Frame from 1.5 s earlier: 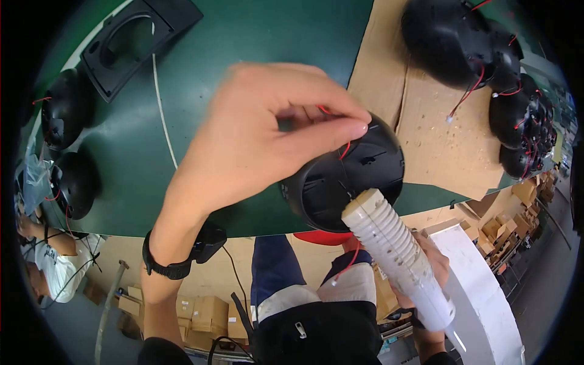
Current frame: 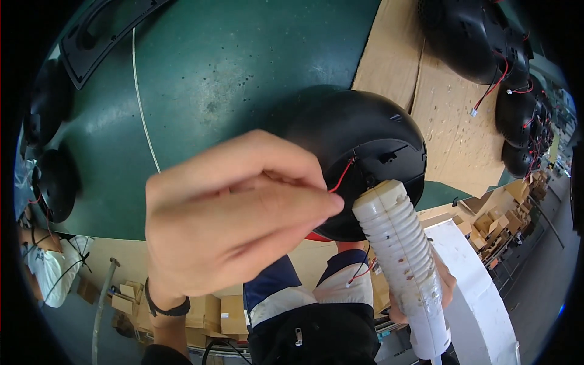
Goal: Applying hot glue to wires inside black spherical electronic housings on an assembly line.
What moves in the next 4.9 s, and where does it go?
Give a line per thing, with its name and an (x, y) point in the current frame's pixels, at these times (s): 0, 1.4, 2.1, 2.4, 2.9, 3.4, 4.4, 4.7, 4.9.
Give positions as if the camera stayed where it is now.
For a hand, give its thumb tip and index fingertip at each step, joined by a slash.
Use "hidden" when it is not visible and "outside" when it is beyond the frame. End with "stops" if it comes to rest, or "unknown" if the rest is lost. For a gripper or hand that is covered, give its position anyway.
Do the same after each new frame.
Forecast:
white hot glue gun: (404, 265) (438, 287) (438, 288) (439, 286) (437, 289) (424, 292) (417, 267) (425, 269) (416, 257)
left hand: (296, 209)/(327, 192) (345, 273)/(346, 260) (342, 268)/(358, 251) (342, 270)/(357, 252) (329, 252)/(337, 230) (329, 226)/(329, 204) (298, 175)/(303, 150) (302, 163)/(303, 140) (306, 155)/(305, 129)
right hand: (380, 276)/(395, 258) (410, 313)/(428, 286) (421, 302)/(438, 291) (421, 301)/(436, 296) (415, 312)/(436, 298) (402, 306)/(421, 291) (399, 287)/(415, 267) (399, 266)/(407, 254) (395, 259)/(399, 250)

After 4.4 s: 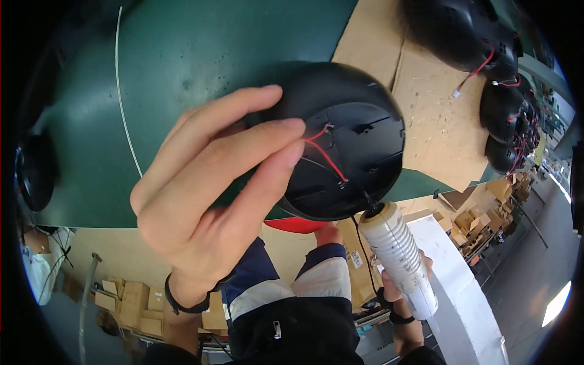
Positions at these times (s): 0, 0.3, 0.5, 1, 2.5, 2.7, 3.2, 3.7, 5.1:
white hot glue gun: (398, 257) (408, 261) (403, 252) (398, 246) (462, 160) (455, 126) (449, 139) stops
black round housing with wires: (330, 140) (329, 137) (333, 137) (312, 126) outside stops
left hand: (270, 151)/(276, 123) (274, 138)/(276, 113) (279, 131)/(279, 104) (269, 109)/(271, 57) unknown
right hand: (379, 279)/(395, 258) (379, 257)/(388, 245) (374, 249)/(379, 239) (349, 216)/(355, 206) (405, 169)/(429, 160) (395, 142)/(429, 131) (371, 215)/(397, 195) (357, 227)/(373, 204) (168, 199)/(149, 113)

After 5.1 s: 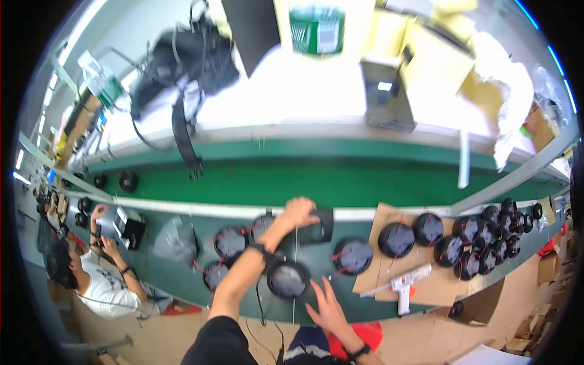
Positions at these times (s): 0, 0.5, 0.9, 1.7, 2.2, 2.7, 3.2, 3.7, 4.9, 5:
black square plastic frame: (316, 226) (114, 67) (166, 44) hidden hidden hidden hidden hidden hidden hidden
black round housing with wires: hidden hidden hidden (512, 246) (512, 246) (512, 246) (512, 246) (512, 246) (509, 247) (509, 259)
black round housing with wires: hidden hidden hidden (517, 222) (517, 222) (517, 222) (517, 222) (517, 222) (499, 216) (500, 222)
left hand: (317, 221)/(313, 211) (108, 131)/(89, 116) (168, 84)/(171, 57) (207, 280)/(201, 272) (354, 347)/(350, 342) (437, 344)/(436, 340) (470, 310)/(468, 310) (526, 226)/(527, 204) (509, 250)/(506, 237) (509, 263)/(507, 252)
right hand: (307, 306)/(314, 281) (366, 324)/(377, 309) (369, 321)/(376, 306) (394, 343)/(394, 339) outside outside (506, 310)/(506, 306) (534, 219)/(542, 206) (510, 201)/(502, 201) (508, 212)/(503, 209)

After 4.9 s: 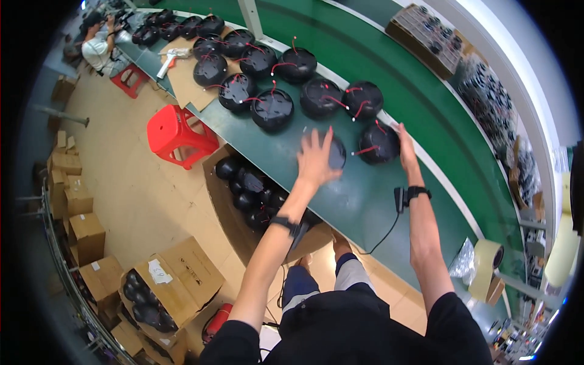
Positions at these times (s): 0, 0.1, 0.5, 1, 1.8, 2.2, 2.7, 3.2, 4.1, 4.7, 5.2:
black round housing with wires: (210, 70) (210, 70) (210, 70) (210, 70) (210, 70) (210, 70) (210, 70) (210, 70) (210, 70) (213, 67) (208, 121)
black round housing with wires: (258, 60) (258, 60) (258, 60) (258, 60) (258, 60) (258, 61) (237, 157) hidden hidden hidden hidden
black round housing with wires: (237, 92) (237, 92) (237, 92) (237, 92) (246, 125) hidden hidden hidden hidden hidden hidden
black round housing with wires: (297, 65) (297, 65) (297, 65) (297, 65) (297, 65) (295, 74) (262, 215) hidden hidden hidden hidden
black round housing with wires: (272, 109) (272, 109) (272, 109) (272, 122) hidden hidden hidden hidden hidden hidden hidden
black round housing with wires: (320, 98) (320, 98) (320, 98) (320, 98) (281, 148) hidden hidden hidden hidden hidden hidden
black round housing with wires: (328, 153) (315, 176) (246, 229) hidden hidden hidden hidden hidden hidden hidden hidden
black round housing with wires: (378, 143) (371, 148) (313, 219) hidden hidden hidden hidden hidden hidden hidden hidden
left hand: (336, 175)/(329, 131) (325, 198)/(317, 157) (258, 233)/(234, 217) (283, 137)/(291, 105) (255, 136)/(227, 108) (261, 75)/(243, 50) (250, 173)/(234, 144) (245, 222)/(234, 211) (210, 220)/(213, 218) (223, 87)/(216, 55) (198, 147)/(227, 116)
right hand: (400, 123)/(392, 123) (386, 133)/(383, 129) (317, 215)/(319, 195) (366, 81)/(361, 87) (307, 128)/(307, 127) (293, 62)/(294, 56) (267, 210)/(260, 195) (316, 222)/(309, 216) (315, 208)/(320, 174) (300, 196)/(314, 179) (201, 294)/(203, 299)

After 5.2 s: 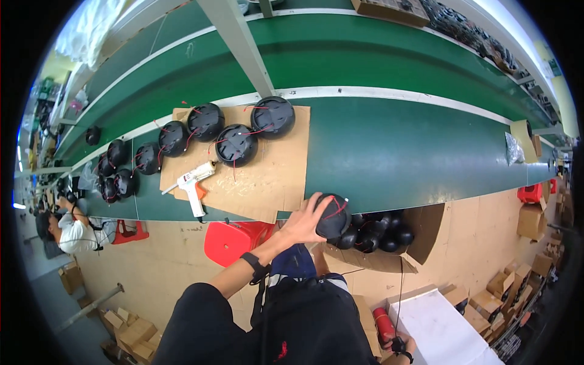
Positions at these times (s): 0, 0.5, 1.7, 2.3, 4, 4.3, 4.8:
black round housing with wires: (235, 145) (235, 145) (235, 145) (235, 145) (391, 240) (370, 231) hidden
black round housing with wires: (272, 117) (272, 117) (272, 117) (272, 117) (453, 208) (410, 250) hidden
black round housing with wires: (330, 216) (350, 217) hidden hidden hidden hidden hidden
left hand: (325, 239)/(330, 195) (323, 228)/(327, 184) (425, 326)/(427, 319) (382, 277)/(386, 267) (367, 249)/(388, 216) (357, 244)/(361, 212) (334, 224)/(326, 208)
right hand: (398, 320)/(398, 322) (426, 278)/(421, 272) (482, 271)/(485, 263) (420, 225)/(420, 221) (434, 218)/(460, 206) (395, 256)/(418, 241) (400, 220)/(414, 212)

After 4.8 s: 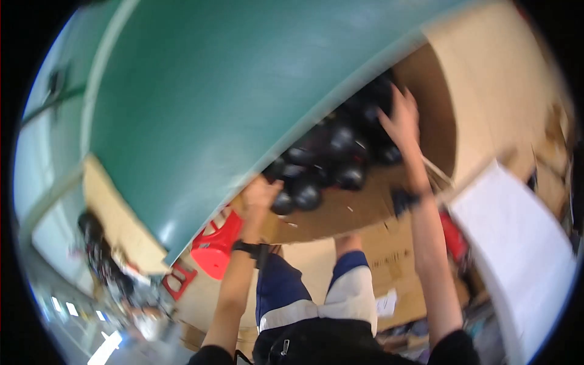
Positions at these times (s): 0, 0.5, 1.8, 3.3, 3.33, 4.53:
black round housing with wires: (108, 263) (108, 263) hidden (114, 247) (113, 246) (141, 122)
black round housing with wires: hidden (97, 245) (316, 169) hidden hidden hidden
black round housing with wires: (90, 225) (90, 225) (418, 142) hidden hidden hidden
left hand: (281, 185)/(257, 171) (112, 256)/(99, 253) (316, 197)/(298, 136) (116, 245)/(111, 257) (115, 244)/(110, 255) (162, 141)/(114, 97)
right hand: (378, 114)/(394, 88) (185, 268)/(164, 246) (396, 159)/(437, 130) (184, 198)/(165, 176) (184, 189)/(163, 165) (322, 177)/(317, 155)

